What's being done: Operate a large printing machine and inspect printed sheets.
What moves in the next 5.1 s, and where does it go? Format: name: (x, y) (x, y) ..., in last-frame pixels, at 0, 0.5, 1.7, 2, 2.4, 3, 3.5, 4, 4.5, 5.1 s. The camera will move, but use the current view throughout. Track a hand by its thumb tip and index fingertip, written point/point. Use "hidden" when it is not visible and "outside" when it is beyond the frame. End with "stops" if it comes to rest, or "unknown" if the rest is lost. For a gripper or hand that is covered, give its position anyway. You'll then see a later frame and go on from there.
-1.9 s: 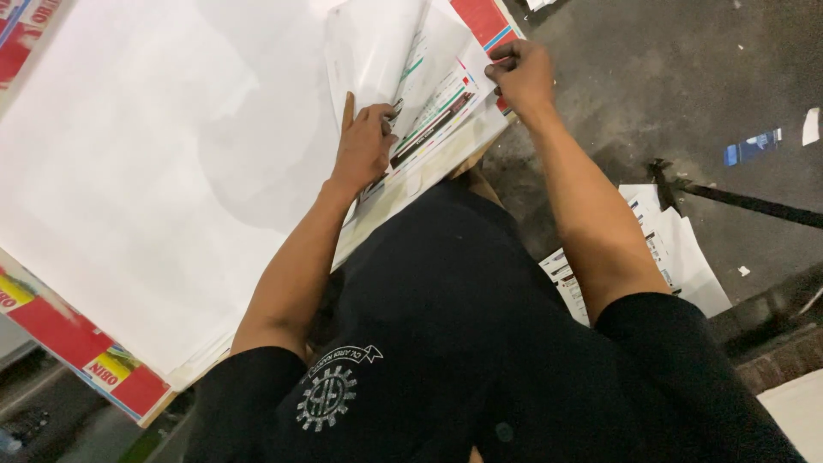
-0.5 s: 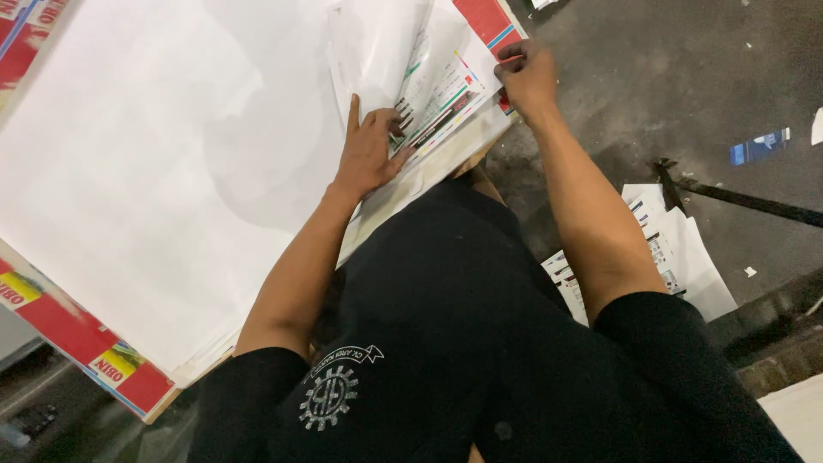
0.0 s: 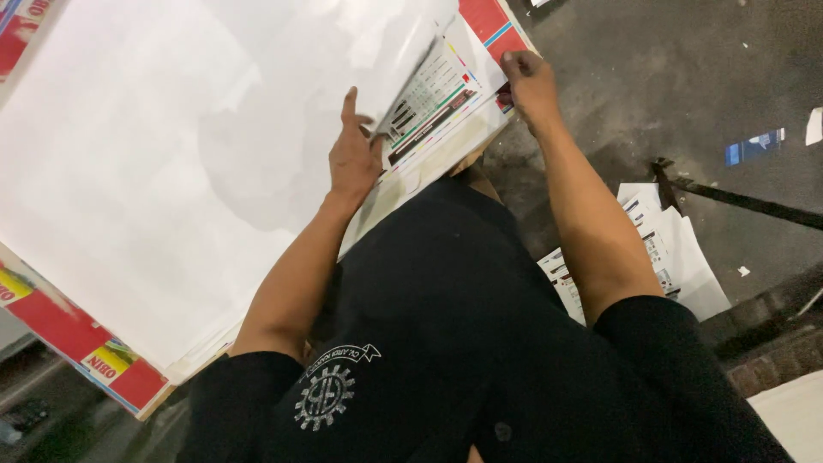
bunch of large white sheets with grey print: (212, 132) (139, 172) (212, 154) (218, 147) (225, 133) (220, 136) (221, 136) (224, 133) stops
left hand: (380, 137)/(359, 90) (237, 71)/(238, 69) (409, 157)/(408, 122) (373, 130)/(383, 83) (417, 152)/(409, 117) (373, 114)/(369, 125) (376, 112)/(359, 111) (421, 145)/(402, 108) (378, 122)/(384, 96) (397, 142)/(400, 136)
right hand: (506, 59)/(500, 63) (493, 77)/(493, 59) (485, 46)/(487, 32) (502, 51)/(504, 40) (474, 65)/(487, 58) (487, 71)/(492, 63) (475, 85)/(492, 53) (454, 42)/(461, 45) (486, 67)/(488, 62) (470, 53)/(458, 48)

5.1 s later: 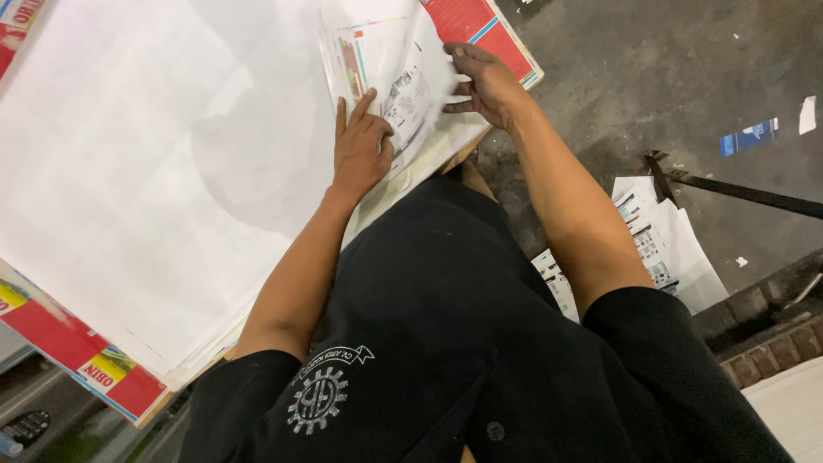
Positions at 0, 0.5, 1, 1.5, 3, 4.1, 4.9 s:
left hand: (386, 141)/(389, 136) (393, 133)/(388, 129) (397, 135)/(379, 137) (401, 137)/(375, 139) (418, 164)/(398, 126) (393, 144)/(393, 137) (408, 151)/(397, 139)
right hand: (456, 50)/(444, 45) (463, 58)/(454, 51) (471, 75)/(470, 57) (474, 79)/(470, 67) (476, 87)/(479, 79) (466, 81)/(469, 75) (470, 78)/(468, 88)

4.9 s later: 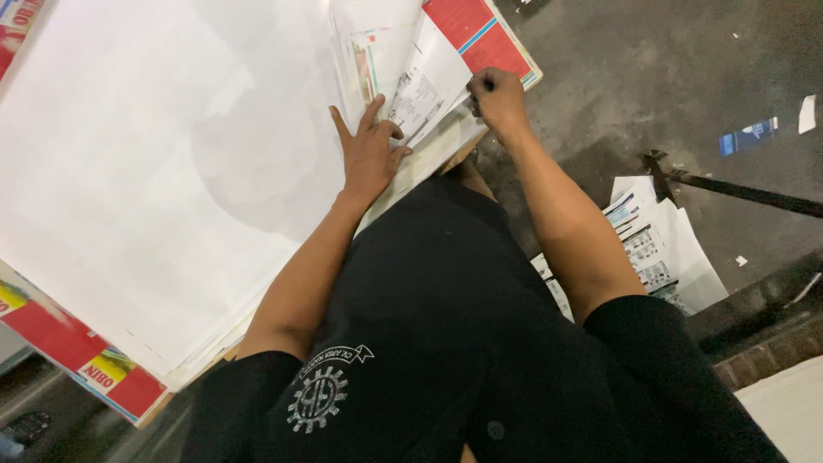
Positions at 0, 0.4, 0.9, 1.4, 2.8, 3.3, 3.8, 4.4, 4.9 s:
left hand: (410, 152)/(399, 139) (394, 145)/(403, 140) (413, 148)/(409, 127) (395, 134)/(398, 117) (412, 159)/(408, 138) (407, 144)/(404, 143) (413, 148)/(404, 141) (413, 149)/(403, 140) (416, 142)/(404, 138)
right hand: (472, 79)/(470, 88) (473, 73)/(477, 83) (458, 66)/(472, 85) (466, 75)/(469, 91) (465, 76)/(479, 75) (459, 70)/(477, 75) (461, 82)/(465, 70) (457, 77)/(468, 71) (464, 84)/(468, 75)

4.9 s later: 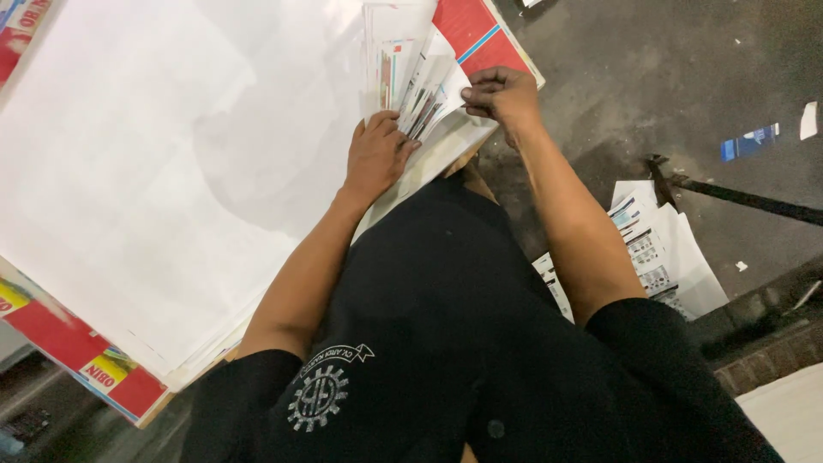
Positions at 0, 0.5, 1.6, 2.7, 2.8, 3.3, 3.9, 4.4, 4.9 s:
bunch of large white sheets with grey print: (215, 135) (213, 138) (182, 156) (190, 149) (180, 183) (166, 199) (147, 221) (200, 169) (212, 140)
large colour-printed tool catalogue sheet: hidden hidden hidden (402, 177) (402, 177) (402, 177) (402, 177) (478, 88) (496, 58)
left hand: (418, 148)/(406, 143) (405, 139)/(399, 138) (329, 160)/(333, 124) (150, 323)/(160, 265) (143, 330)/(135, 290) unknown
right hand: (467, 90)/(471, 81) (469, 83)/(477, 83) (414, 124)/(422, 154) unknown

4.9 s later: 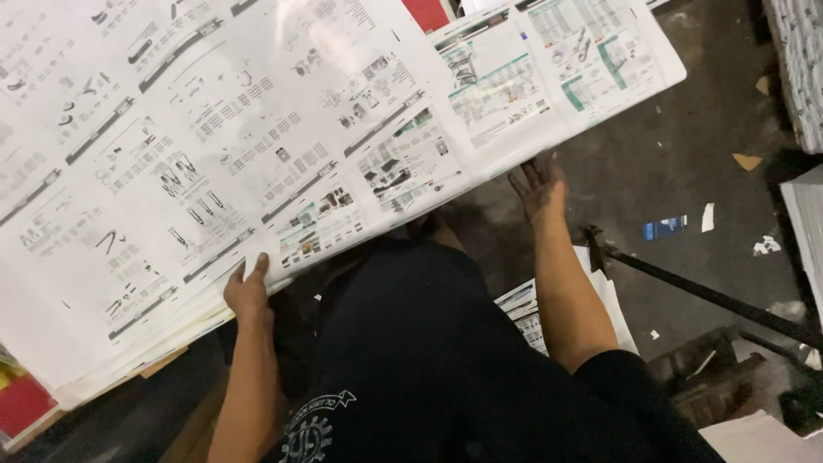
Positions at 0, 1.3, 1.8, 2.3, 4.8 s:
bunch of large white sheets with grey print: (186, 122) (461, 89) stops
large colour-printed tool catalogue sheet: (476, 116) (445, 350) (505, 392) (561, 431) (431, 336)
left hand: (260, 258)/(251, 264) outside/(437, 451) (323, 253)/(318, 225) (366, 304)/(367, 285) (291, 184)/(300, 185)
right hand: (557, 155)/(551, 156) (518, 425)/(528, 429) unknown

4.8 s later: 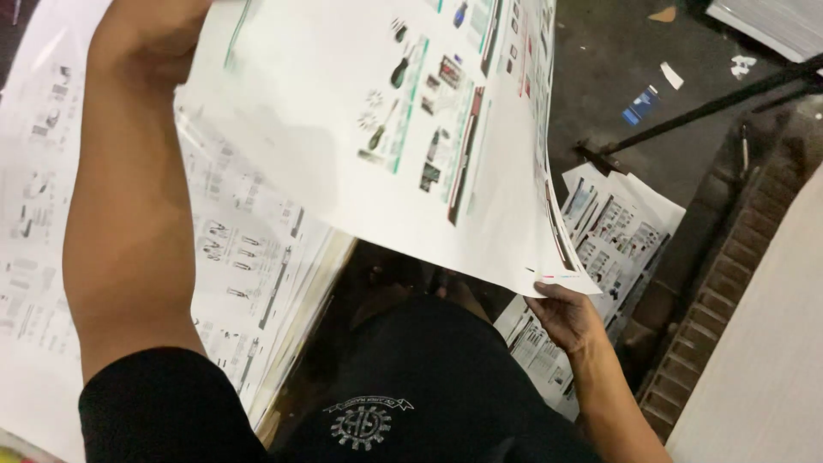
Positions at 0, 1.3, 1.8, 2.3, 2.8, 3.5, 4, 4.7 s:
bunch of large white sheets with grey print: (212, 231) (212, 231) (212, 231) (212, 231) (212, 231) (212, 231) outside outside
large colour-printed tool catalogue sheet: (424, 103) (214, 216) (221, 248) (225, 192) (225, 171) (245, 142) (250, 137) (254, 130)
left hand: outside (44, 291)/(23, 289) (301, 330)/(297, 295) (313, 309)/(305, 291) (323, 300)/(297, 293) (416, 126)/(392, 109) (415, 120)/(387, 101) (415, 112)/(401, 102)
right hand: (544, 284)/(541, 272) (356, 285)/(360, 265) (288, 374)/(296, 350) (410, 126)/(388, 129) (415, 104)/(408, 106) (360, 67)/(338, 54) (425, 28)/(424, 13) outside/(423, 13)

